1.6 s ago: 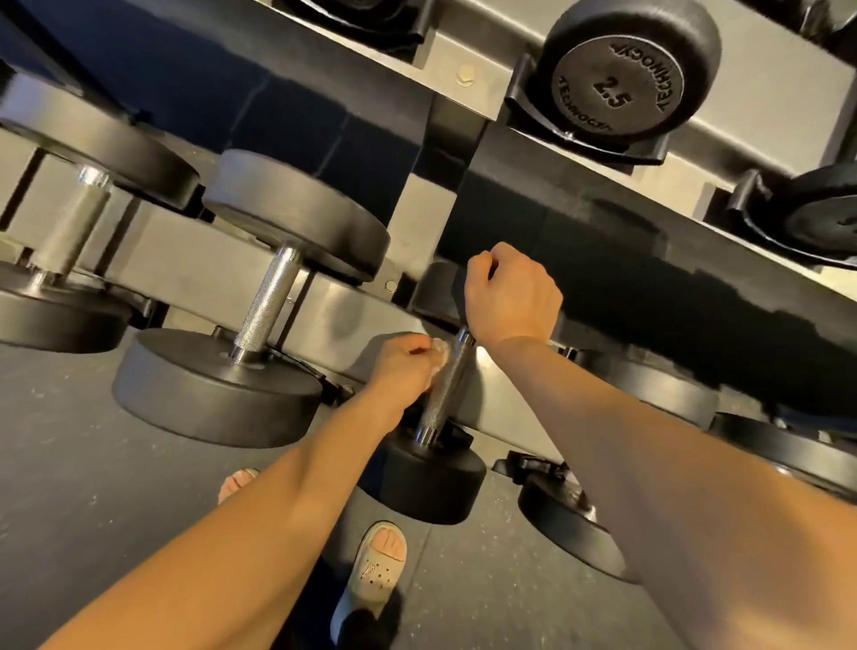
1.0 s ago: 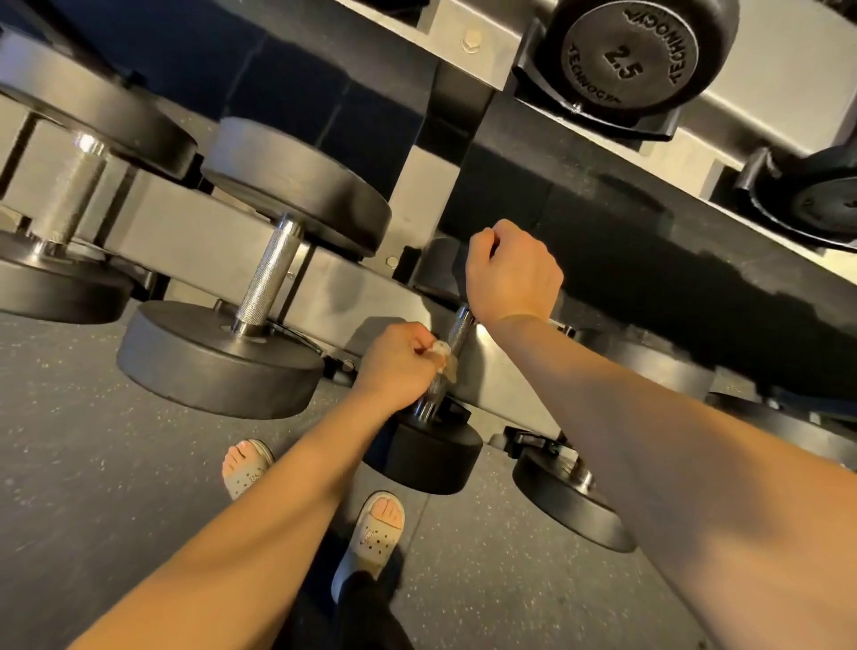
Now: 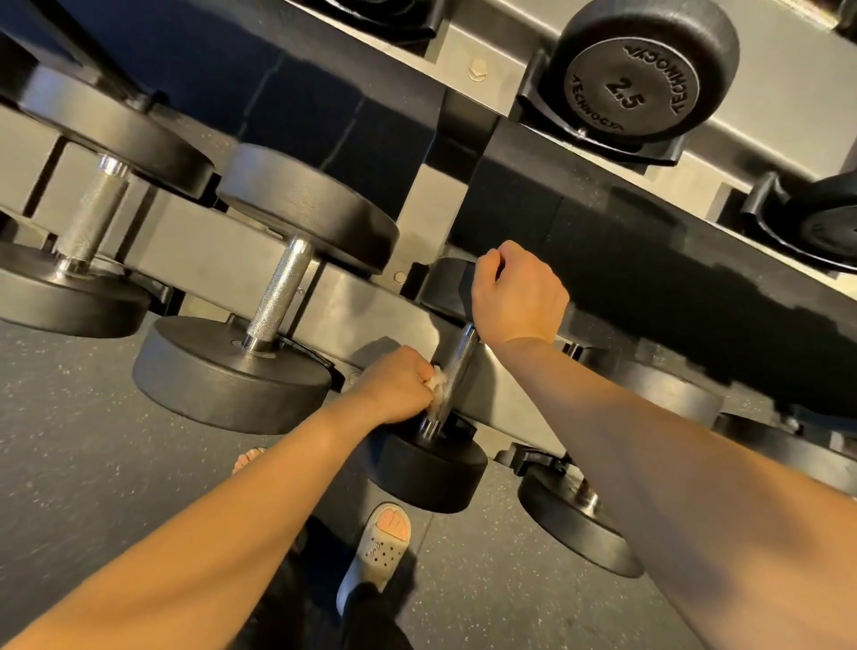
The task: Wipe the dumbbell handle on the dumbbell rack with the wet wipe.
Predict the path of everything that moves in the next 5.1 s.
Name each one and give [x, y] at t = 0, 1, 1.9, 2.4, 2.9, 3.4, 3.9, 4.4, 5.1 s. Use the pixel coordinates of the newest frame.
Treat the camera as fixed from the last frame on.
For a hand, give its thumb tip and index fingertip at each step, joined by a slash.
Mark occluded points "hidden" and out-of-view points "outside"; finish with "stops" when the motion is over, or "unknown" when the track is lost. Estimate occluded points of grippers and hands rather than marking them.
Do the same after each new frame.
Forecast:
crumpled white wet wipe: [437, 382] [457, 374] [455, 361] [445, 402] [337, 325] [275, 317] [272, 287] [270, 291] [279, 336]
left hand: [425, 397]/[425, 406] [459, 387]/[446, 387] [465, 352]/[459, 352] [440, 415]/[420, 395] [335, 330]/[321, 327] [181, 304]/[192, 313] [164, 308]/[183, 335] [170, 307]/[177, 338] [171, 307]/[176, 338]
right hand: [494, 248]/[489, 278] [495, 249]/[490, 279] [495, 249]/[489, 279] [495, 249]/[490, 277] [336, 332]/[347, 292] [276, 322]/[285, 321] [280, 289]/[269, 281] [283, 302]/[276, 301] [285, 339]/[282, 329]

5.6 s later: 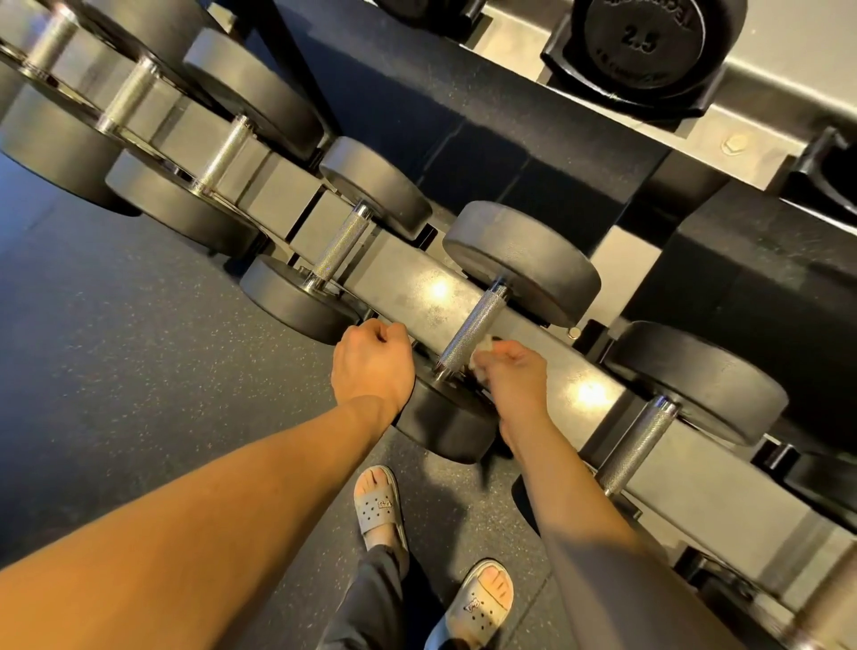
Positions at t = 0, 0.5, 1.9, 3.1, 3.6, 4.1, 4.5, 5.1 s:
crumpled white wet wipe: [481, 352] [477, 354] [442, 356] [515, 313] [488, 351] [478, 369] [461, 380] [455, 379]
right hand: [474, 358]/[476, 356] [473, 360]/[470, 366] [458, 369]/[454, 369] [515, 321]/[522, 313] [495, 349]/[488, 346] [485, 371]/[480, 379] [466, 381]/[460, 391] [464, 377]/[472, 393]

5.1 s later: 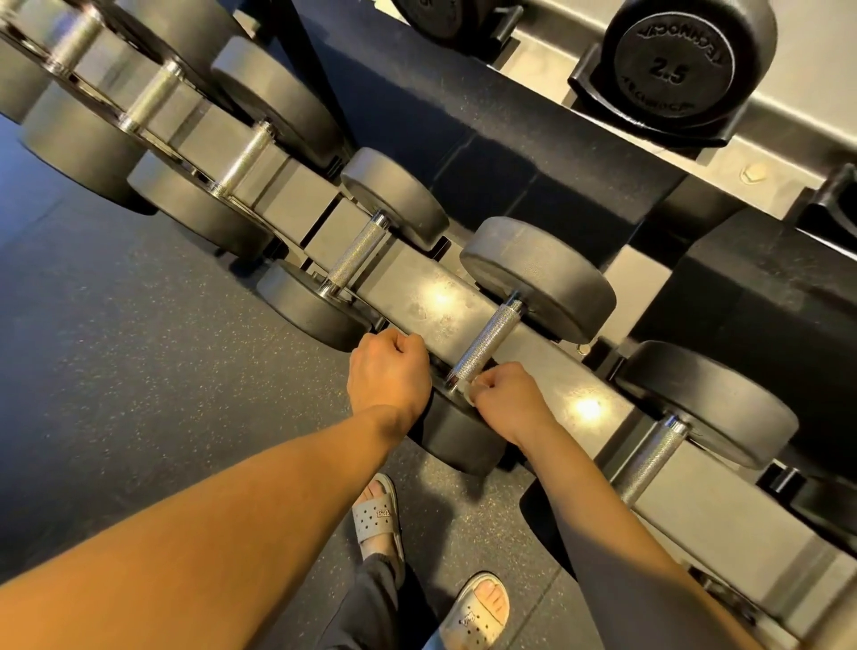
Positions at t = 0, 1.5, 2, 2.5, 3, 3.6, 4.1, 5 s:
crumpled white wet wipe: [466, 390] [526, 330] [514, 319] [501, 343] [489, 365] [475, 390] [503, 371] [440, 376]
right hand: [474, 388]/[482, 404] [514, 343]/[511, 338] [526, 319]/[511, 334] [489, 337]/[486, 328] [490, 364]/[483, 374] [469, 381]/[468, 385] [503, 371]/[495, 366] [456, 377]/[458, 380]

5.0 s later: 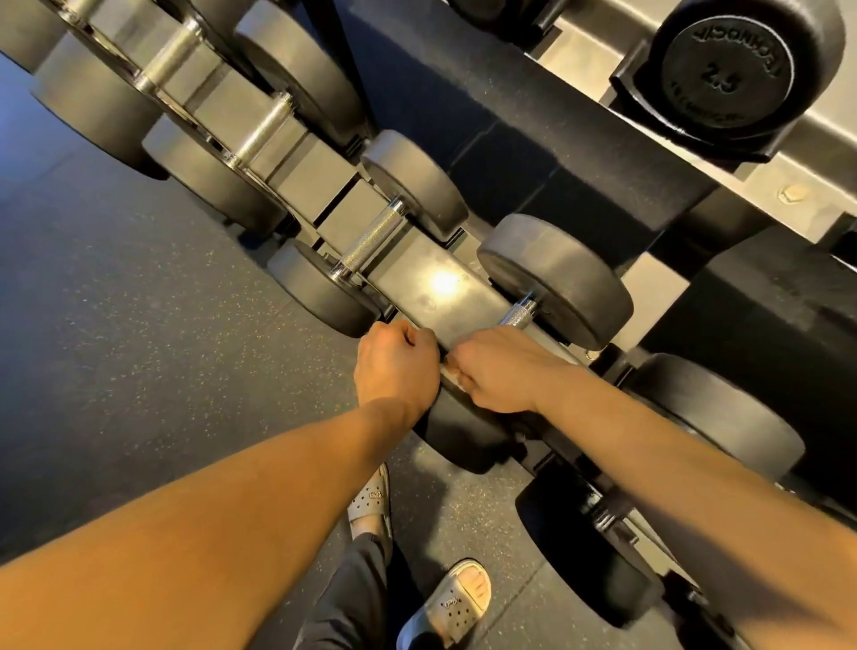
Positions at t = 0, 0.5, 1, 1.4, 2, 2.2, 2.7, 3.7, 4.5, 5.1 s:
crumpled white wet wipe: [449, 371] [485, 354] [523, 335] [519, 332] [513, 326] [469, 325] [362, 252] hidden hidden [362, 282]
left hand: [417, 331]/[424, 352] [421, 329]/[428, 349] [415, 330]/[421, 354] [414, 332]/[416, 359] [419, 327]/[427, 354] [425, 335]/[427, 343] [282, 240]/[284, 238] [285, 236]/[296, 236] stops
right hand: [464, 374]/[466, 377] [446, 360]/[452, 362] [534, 337]/[521, 355] [532, 307]/[503, 297] [516, 321]/[511, 343] [471, 323]/[476, 346] [364, 238]/[367, 234] [327, 260]/[331, 260] [342, 268]/[344, 272] [365, 283]/[351, 281]

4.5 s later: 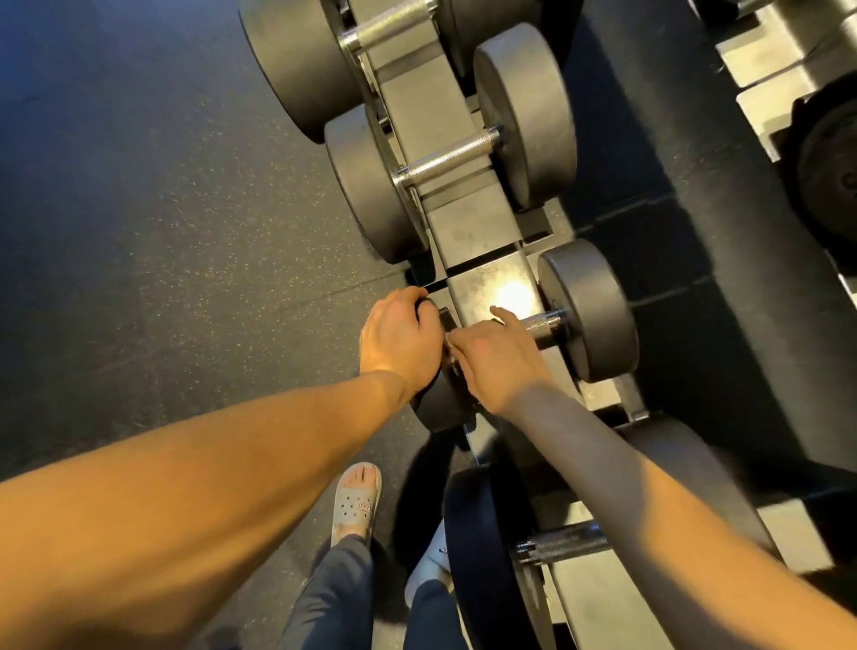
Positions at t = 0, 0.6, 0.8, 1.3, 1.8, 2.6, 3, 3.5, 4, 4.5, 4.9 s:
crumpled white wet wipe: hidden [470, 370] [465, 371] [534, 342] [500, 338] [509, 323] [508, 325] [494, 328] [538, 298] [514, 308] [543, 315]
left hand: [421, 299]/[424, 290] [419, 301]/[425, 295] [422, 301]/[429, 298] [425, 303]/[433, 305] [424, 304]/[429, 301] [424, 302]/[426, 293] [429, 302]/[430, 298] [481, 333]/[509, 313] [535, 304]/[530, 318] [514, 306]/[525, 305] [537, 307]/[530, 320]
right hand: [460, 354]/[460, 362] [472, 371]/[460, 364] [460, 380]/[457, 369] [529, 341]/[522, 343] [498, 334]/[485, 359] [509, 324]/[491, 346] [516, 323]/[494, 348] [505, 327]/[474, 335] [654, 262]/[618, 279] [645, 282]/[613, 303] [644, 280]/[613, 300]

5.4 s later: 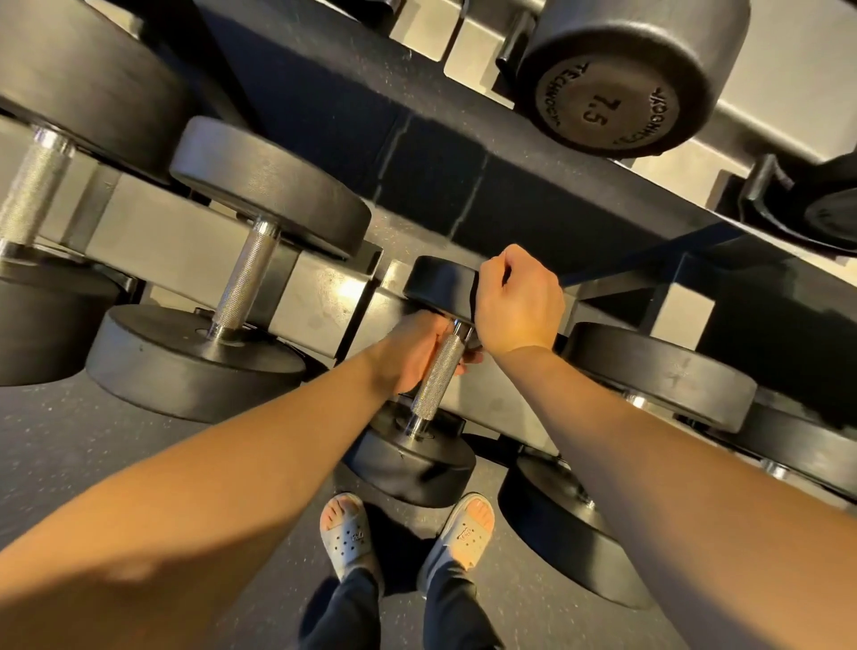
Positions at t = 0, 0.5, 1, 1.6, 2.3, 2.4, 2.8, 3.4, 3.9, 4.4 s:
left hand: [466, 324]/[480, 343] [457, 335]/[445, 330] [453, 327]/[456, 335] [448, 325]/[448, 346] [453, 334]/[449, 342] [444, 333]/[449, 350] [451, 340]/[455, 354] [466, 371]/[467, 357] [484, 362]/[471, 355] [458, 361]/[453, 343]

